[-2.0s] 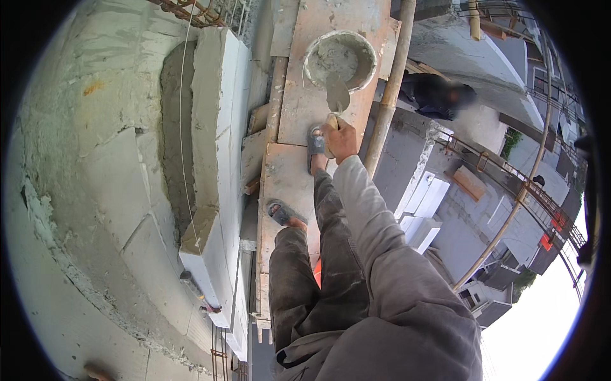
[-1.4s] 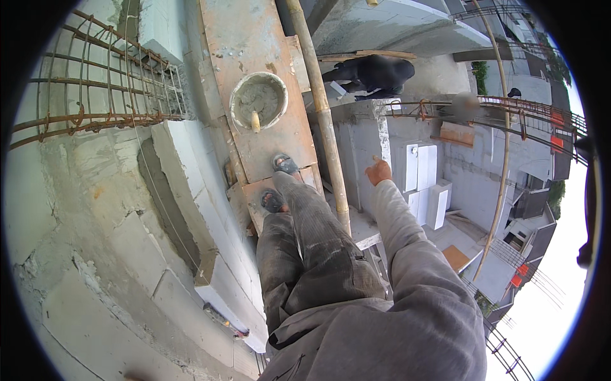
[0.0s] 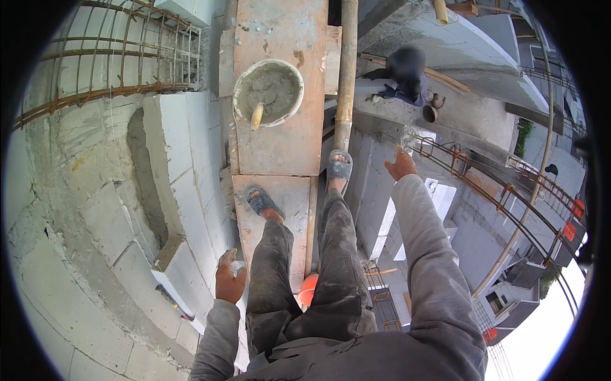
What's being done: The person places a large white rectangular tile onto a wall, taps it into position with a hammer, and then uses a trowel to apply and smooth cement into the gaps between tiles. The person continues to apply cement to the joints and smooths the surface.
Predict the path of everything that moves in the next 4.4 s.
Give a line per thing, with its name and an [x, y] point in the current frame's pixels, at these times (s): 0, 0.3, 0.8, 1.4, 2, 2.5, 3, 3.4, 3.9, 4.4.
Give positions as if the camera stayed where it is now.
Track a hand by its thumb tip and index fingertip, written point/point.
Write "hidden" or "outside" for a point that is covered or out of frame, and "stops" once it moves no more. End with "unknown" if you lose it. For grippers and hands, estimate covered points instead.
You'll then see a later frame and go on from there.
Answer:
large white rectangular block: hidden [391, 87] [391, 87] [389, 104] [337, 251] [242, 286] [245, 240] [232, 239] [253, 222] [178, 306]
left hand: [243, 269]/[234, 251] [249, 268]/[241, 252] [246, 263]/[239, 248] [277, 197]/[274, 189] [326, 244]/[334, 246] [268, 265]/[282, 263] [268, 261]/[279, 258] [260, 262]/[271, 255] [285, 214]/[296, 215] [252, 276]/[223, 248]
right hand: [386, 164]/[398, 146] [386, 154]/[401, 137] [407, 130]/[414, 141] [409, 138]/[403, 139] [400, 309]/[401, 276] [332, 293]/[343, 266] [299, 241]/[322, 226] [300, 219]/[317, 210] [334, 214]/[334, 219] [315, 259]/[306, 247]

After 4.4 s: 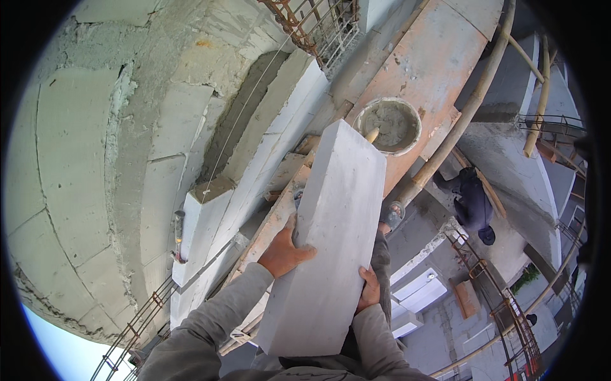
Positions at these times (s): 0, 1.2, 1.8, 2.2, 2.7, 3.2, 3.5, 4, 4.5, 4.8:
large white rectangular block: [329, 233] [220, 77] [236, 80] [244, 92] [234, 105] [254, 96] [254, 103] stops
left hand: [314, 251]/[291, 212] [164, 129]/[149, 70] [178, 140]/[169, 82] [197, 136]/[189, 85] [201, 135]/[192, 78] [222, 138]/[210, 91] [227, 136]/[214, 95] [233, 131]/[221, 91] [239, 135]/[226, 94] [239, 136]/[225, 96]
right hand: [363, 267]/[354, 255] [225, 95]/[254, 108] [232, 104]/[253, 114] [249, 106]/[267, 116] [254, 98]/[274, 109] [264, 104]/[281, 109] [264, 106]/[279, 111] [275, 98]/[278, 110] [272, 100]/[272, 111] [271, 99]/[280, 113]

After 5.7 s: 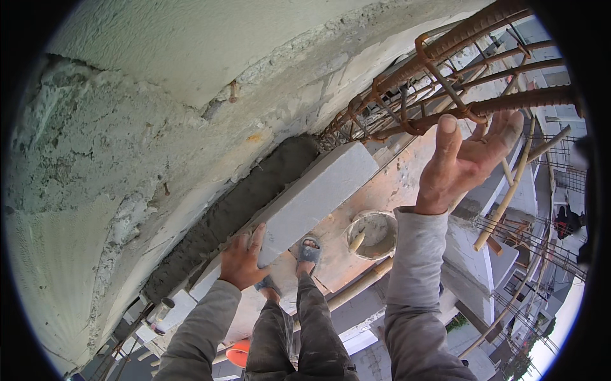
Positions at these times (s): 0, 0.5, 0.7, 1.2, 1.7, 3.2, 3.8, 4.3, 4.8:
large white rectangular block: [301, 210] [299, 210] [301, 209] [287, 187] [277, 165] [234, 256] [231, 256] [254, 232] [263, 219]
claw hammer with red and yellow handle: [158, 317] [158, 317] [158, 317] [158, 317] [158, 317] [158, 317] [158, 317] [153, 304] [200, 356]
left hand: [267, 267]/[261, 224] [270, 269]/[266, 228] [269, 266]/[265, 226] [252, 244]/[248, 197] [236, 244]/[228, 194] [266, 228]/[263, 191] [273, 230]/[266, 186] [272, 225]/[262, 178] [270, 219]/[263, 170]
right hand: [430, 114]/[514, 115] [449, 84]/[504, 82] [450, 73]/[505, 73] [395, 190]/[389, 182] [353, 165]/[350, 156] [275, 268]/[274, 258] [206, 303]/[210, 291] [152, 313]/[150, 301] [210, 370]/[210, 361]

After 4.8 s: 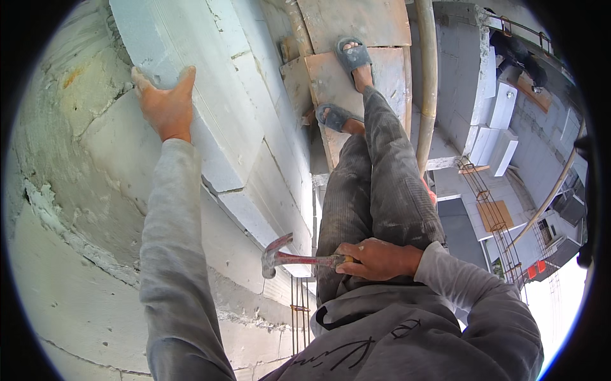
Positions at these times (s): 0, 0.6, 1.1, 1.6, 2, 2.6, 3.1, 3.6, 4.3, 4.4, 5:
large white rectangular block: [196, 76] [195, 68] [176, 56] [169, 42] [165, 44] [164, 49] [189, 77] [197, 90] [187, 72] [187, 73] [190, 64]
claw hammer with red and yellow handle: [310, 260] [284, 162] [284, 126] [237, 21] [217, 6] [229, 2] [298, 104] [297, 155] [279, 158] [276, 149] [238, 40]
left hand: [191, 68]/[135, 71] [184, 66]/[131, 69] [184, 77]/[132, 76] [190, 87]/[137, 82] [195, 96]/[139, 89] [198, 94]/[139, 87] [186, 73]/[132, 81] [206, 140]/[169, 138] [209, 145]/[175, 140] [210, 145]/[175, 140] [220, 152]/[185, 143]
right hand: [339, 268]/[341, 253] [276, 170]/[282, 176] [275, 131]/[281, 138] [225, 22]/[234, 32] [206, 9]/[218, 14] [217, 4]/[232, 9] [290, 111]/[301, 122] [286, 161]/[294, 165] [286, 183]/[290, 157] [282, 172]/[286, 145] [231, 45]/[239, 52]

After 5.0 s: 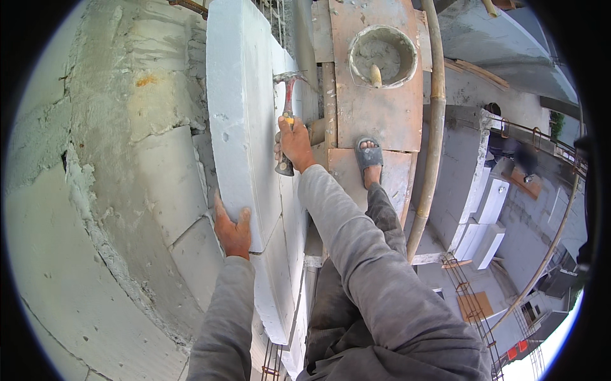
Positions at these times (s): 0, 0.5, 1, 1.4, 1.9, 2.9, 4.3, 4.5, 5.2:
large white rectangular block: [243, 124] [237, 110] [236, 112] [241, 113] [251, 119] [241, 134] [253, 128] [253, 126] [256, 130]
claw hammer with red and yellow handle: [287, 118] [286, 112] [295, 91] [307, 97] [261, 71] [301, 224] outside outside outside
left hand: [245, 211]/[216, 191] [241, 219]/[216, 190] [244, 220]/[216, 189] [245, 195]/[209, 169] [250, 161]/[211, 141] [228, 139]/[195, 134] [260, 209]/[222, 186] [260, 208]/[222, 186] [261, 212]/[224, 191]
right hand: [282, 121]/[284, 129] [280, 114]/[283, 123] [284, 92]/[287, 101] [299, 108]/[308, 108] [281, 92]/[281, 65] [296, 227]/[298, 235] outside outside outside

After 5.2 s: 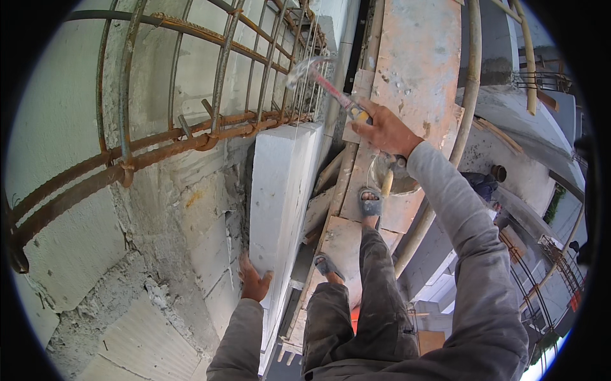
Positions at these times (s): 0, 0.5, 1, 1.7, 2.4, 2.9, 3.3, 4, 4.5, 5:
large white rectangular block: [277, 205] [275, 205] [273, 202] [270, 205] [268, 196] [266, 196] [267, 210] [265, 228] [263, 229] [263, 208]
claw hammer with red and yellow handle: [349, 107] [341, 135] [340, 126] [338, 128] [320, 182] [320, 174] [309, 212] [290, 291] [286, 291] [292, 241]
left hand: [271, 275]/[245, 252] [269, 274]/[245, 251] [268, 273]/[243, 250] [265, 275]/[242, 251] [261, 229]/[237, 204] [263, 221]/[242, 198] [266, 213]/[242, 192] [256, 283]/[235, 264] stops
right hand: [352, 129]/[348, 114] [353, 151]/[347, 132] [357, 146]/[347, 116] [350, 144]/[346, 121] [312, 185]/[317, 180] [312, 175]/[318, 170] [302, 214]/[305, 210] [283, 294]/[286, 289] [279, 295]/[283, 289] [289, 254]/[297, 238]

